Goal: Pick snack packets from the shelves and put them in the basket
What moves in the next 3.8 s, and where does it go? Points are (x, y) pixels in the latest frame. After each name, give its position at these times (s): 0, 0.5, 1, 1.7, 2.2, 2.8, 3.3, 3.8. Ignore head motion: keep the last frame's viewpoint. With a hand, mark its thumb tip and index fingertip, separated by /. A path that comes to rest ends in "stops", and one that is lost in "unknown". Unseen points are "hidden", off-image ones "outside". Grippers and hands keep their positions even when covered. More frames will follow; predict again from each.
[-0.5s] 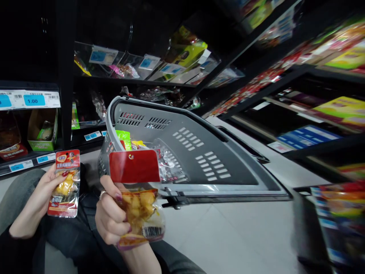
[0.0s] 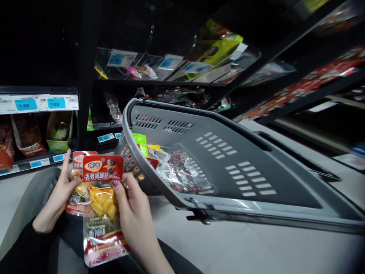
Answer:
red snack packet with yellow pieces: (104, 209) (88, 191) (87, 192) (73, 177) (74, 179) (75, 180) (75, 182) (75, 183)
red snack packet with yellow pieces: (79, 185) hidden hidden (114, 184) (151, 202) (161, 203) (173, 137) (148, 157)
left hand: (86, 176)/(76, 153) (95, 188)/(93, 170) (91, 190)/(87, 181) (79, 173)/(81, 166) (80, 175)/(84, 167) (82, 176)/(85, 168) stops
right hand: (114, 180)/(111, 188) (102, 179)/(100, 185) (98, 180)/(99, 186) (124, 175)/(123, 175) (141, 189)/(132, 200) (146, 180)/(132, 201) (190, 138)/(190, 139) (153, 149)/(162, 153)

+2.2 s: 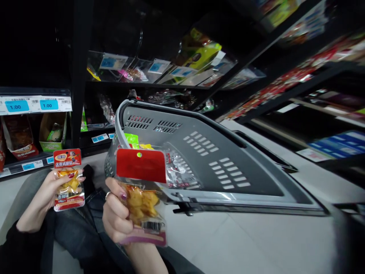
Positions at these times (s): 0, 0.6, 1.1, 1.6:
red snack packet with yellow pieces: (141, 198) (150, 199) (162, 137) (140, 156)
right hand: (132, 187)/(124, 198) (137, 178)/(124, 198) (176, 137)/(176, 138) (144, 148)/(153, 152)

